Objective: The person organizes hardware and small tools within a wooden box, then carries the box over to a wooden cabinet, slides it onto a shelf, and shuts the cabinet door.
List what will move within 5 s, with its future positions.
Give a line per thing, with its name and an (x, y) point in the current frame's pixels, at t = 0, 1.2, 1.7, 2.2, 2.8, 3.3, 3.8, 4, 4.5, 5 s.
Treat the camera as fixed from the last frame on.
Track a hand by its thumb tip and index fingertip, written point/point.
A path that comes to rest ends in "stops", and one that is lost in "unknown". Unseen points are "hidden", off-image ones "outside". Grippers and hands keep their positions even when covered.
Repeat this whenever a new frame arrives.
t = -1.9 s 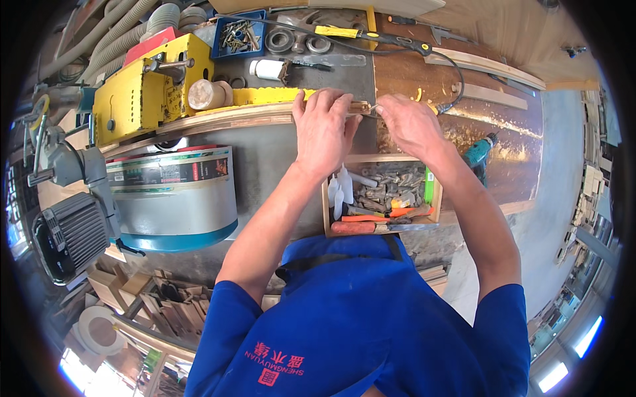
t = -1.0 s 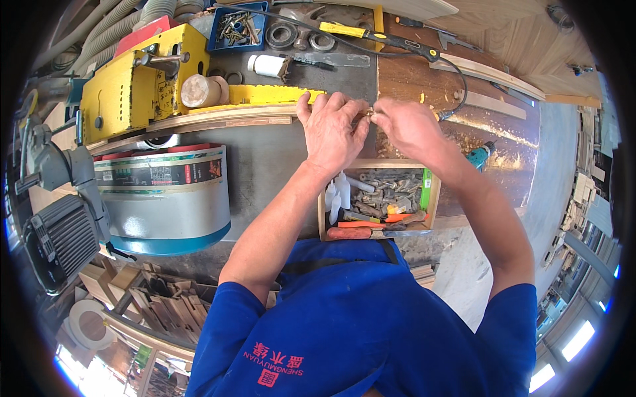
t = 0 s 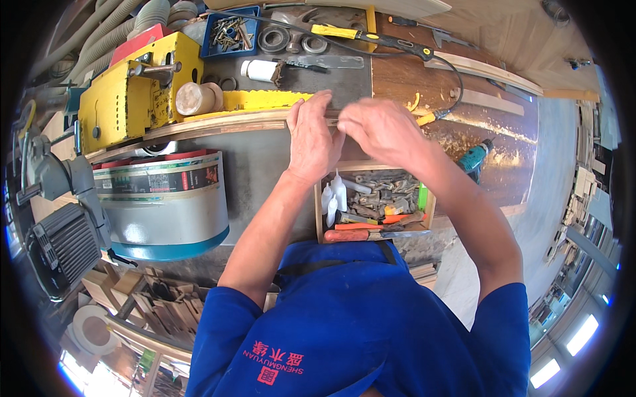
small hex key: hidden (383, 119) (379, 204) (376, 203) (376, 203) hidden hidden hidden hidden hidden
left hand: (339, 126)/(330, 94) (349, 120)/(354, 111) (329, 191)/(338, 187) (362, 241)/(364, 235) (359, 240)/(364, 232) (364, 238)/(368, 230) (368, 226)/(374, 211) (368, 215)/(372, 197) (369, 217)/(373, 200) (368, 220)/(374, 204)
right hand: (344, 127)/(349, 123) (386, 127)/(389, 137) (384, 209)/(382, 208) (393, 187)/(389, 169) (394, 193)/(389, 185) (392, 200)/(387, 191) (389, 214)/(383, 204) (389, 215)/(383, 203) (390, 195)/(387, 183) (396, 215)/(392, 204)

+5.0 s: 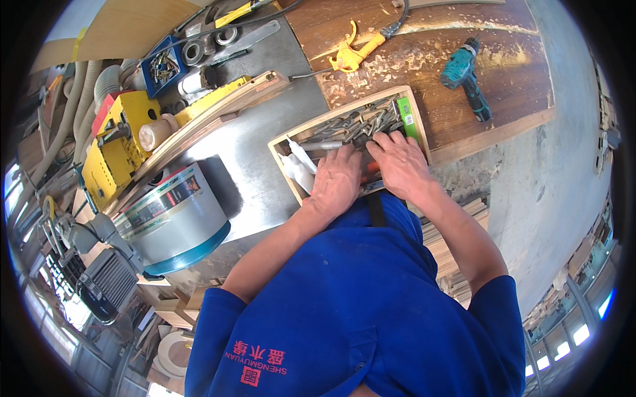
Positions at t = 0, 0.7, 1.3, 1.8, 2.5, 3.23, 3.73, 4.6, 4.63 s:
brass-colored hex key: hidden hidden (352, 118) (293, 76) (279, 75) (281, 73) (275, 75) (271, 79) (270, 79)
left hand: (355, 174)/(356, 155) (357, 174)/(357, 154) (346, 127)/(338, 120) (273, 94)/(255, 79) (283, 87)/(267, 74) (282, 86)/(267, 74) (279, 85)/(265, 74) (271, 99)/(266, 85) (268, 98)/(264, 85)
right hand: (383, 159)/(375, 148) (373, 116)/(374, 115) (357, 120)/(359, 115) (302, 75)/(305, 73) (294, 71)/(288, 69) (284, 71)/(294, 73) (288, 72)/(290, 70) (280, 73)/(287, 89) (278, 71)/(287, 88)

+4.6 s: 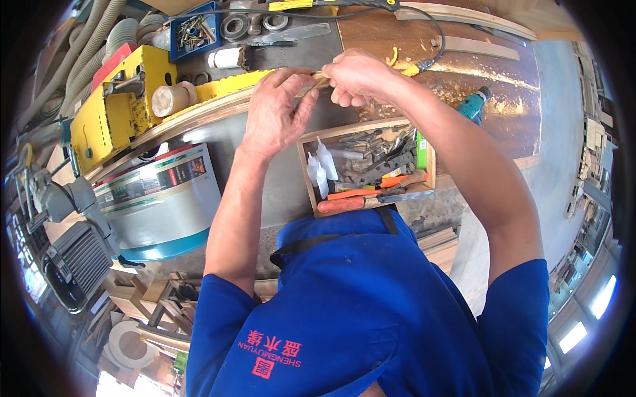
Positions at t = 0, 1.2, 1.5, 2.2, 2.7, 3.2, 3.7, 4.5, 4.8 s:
brass-colored hex key: (320, 78) (330, 66) (338, 76) (337, 77) (333, 83) (329, 78) (329, 79) hidden hidden
left hand: (319, 95)/(318, 82) (324, 65)/(306, 66) (323, 86)/(324, 76) (326, 76)/(324, 75) (318, 79)/(324, 75) (327, 88)/(323, 72) (320, 82)/(323, 73) (312, 75)/(312, 72) (309, 75)/(306, 75)
right hand: (331, 73)/(333, 92) (315, 44)/(321, 51) (347, 58)/(358, 69) (350, 78)/(354, 76) (337, 91)/(347, 100) (341, 85)/(334, 95) (399, 133)/(397, 134) (403, 158)/(413, 142) (399, 162)/(400, 139)

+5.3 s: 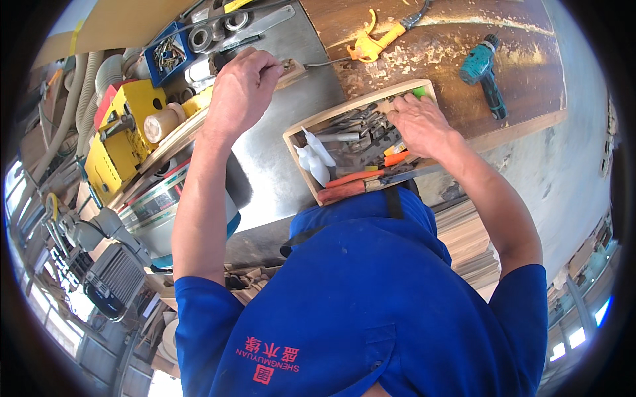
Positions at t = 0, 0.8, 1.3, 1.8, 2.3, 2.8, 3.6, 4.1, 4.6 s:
green blade case: (419, 94) (419, 94) (419, 94) (419, 94) (419, 94) (419, 94) (419, 108) (410, 108) (452, 111)
brass-colored hex key: (284, 65) (284, 66) (291, 63) (272, 33) (363, 131) hidden hidden hidden hidden
left hand: (277, 70)/(274, 68) (282, 72)/(277, 62) (285, 72)/(279, 73) (265, 44)/(260, 50) (356, 134)/(352, 133) (380, 156)/(378, 150) (352, 138)/(355, 132) (343, 129)/(345, 124) (367, 161)/(361, 157)
right hand: (408, 129)/(397, 121) (407, 136)/(404, 134) (404, 135)/(402, 134) (404, 136)/(399, 134) (402, 151)/(398, 148) (397, 151)/(397, 147) (421, 127)/(422, 112) (420, 121)/(419, 110) (446, 118)/(448, 109)

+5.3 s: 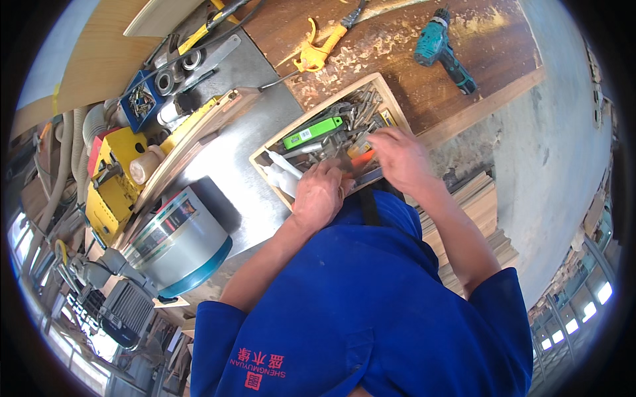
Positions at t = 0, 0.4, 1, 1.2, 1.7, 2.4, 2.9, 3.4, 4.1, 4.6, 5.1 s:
red-handled knife: (360, 181) (360, 181) (360, 181) (360, 181) (360, 181) (354, 175) (341, 159) (321, 147) (321, 139) stops
orange-handled pliers: (337, 179) (337, 179) (337, 179) (337, 179) (337, 179) (343, 166) (335, 148) (302, 139) (296, 143) stops
orange utility knife: (363, 158) (363, 158) (363, 158) (363, 158) (363, 158) (353, 150) (351, 129) (343, 115) (356, 123) (370, 117) (370, 117)
wooden-handled tool: hidden hidden hidden hidden hidden (356, 190) (356, 190) (356, 190) (359, 176) (361, 177) (368, 200)
left hand: (349, 182)/(338, 178) (354, 189)/(339, 184) (347, 194)/(339, 182) (342, 194)/(335, 182) (336, 194)/(334, 184) (345, 185)/(328, 177) (337, 169)/(318, 160) (332, 171)/(321, 181) (360, 178)/(352, 179) (359, 178)/(349, 183) (368, 201)/(358, 210)
right hand: (378, 149)/(369, 136) (391, 150)/(385, 135) (379, 176)/(369, 144) (378, 177)/(362, 144) (379, 177)/(362, 153) (376, 147)/(361, 139) (380, 135)/(368, 118) (365, 121)/(357, 101) (361, 113)/(354, 96) (384, 133)/(386, 131) (384, 138)/(388, 137)

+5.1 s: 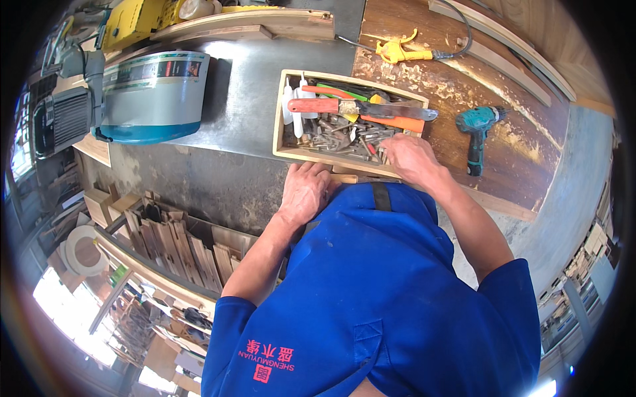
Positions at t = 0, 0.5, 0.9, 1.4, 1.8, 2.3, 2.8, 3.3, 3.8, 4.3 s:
small yellow case: (402, 146) (402, 146) (402, 146) (402, 146) (402, 146) (402, 146) (398, 158) (400, 163) hidden hidden
right hand: (389, 149)/(391, 151) (369, 150)/(379, 142) (376, 148)/(384, 141) (369, 151)/(383, 142) (383, 146)/(391, 140) (397, 144)/(397, 145) (407, 145)/(400, 143) (405, 150)/(406, 152) (389, 151)/(390, 148) (358, 151)/(357, 137)

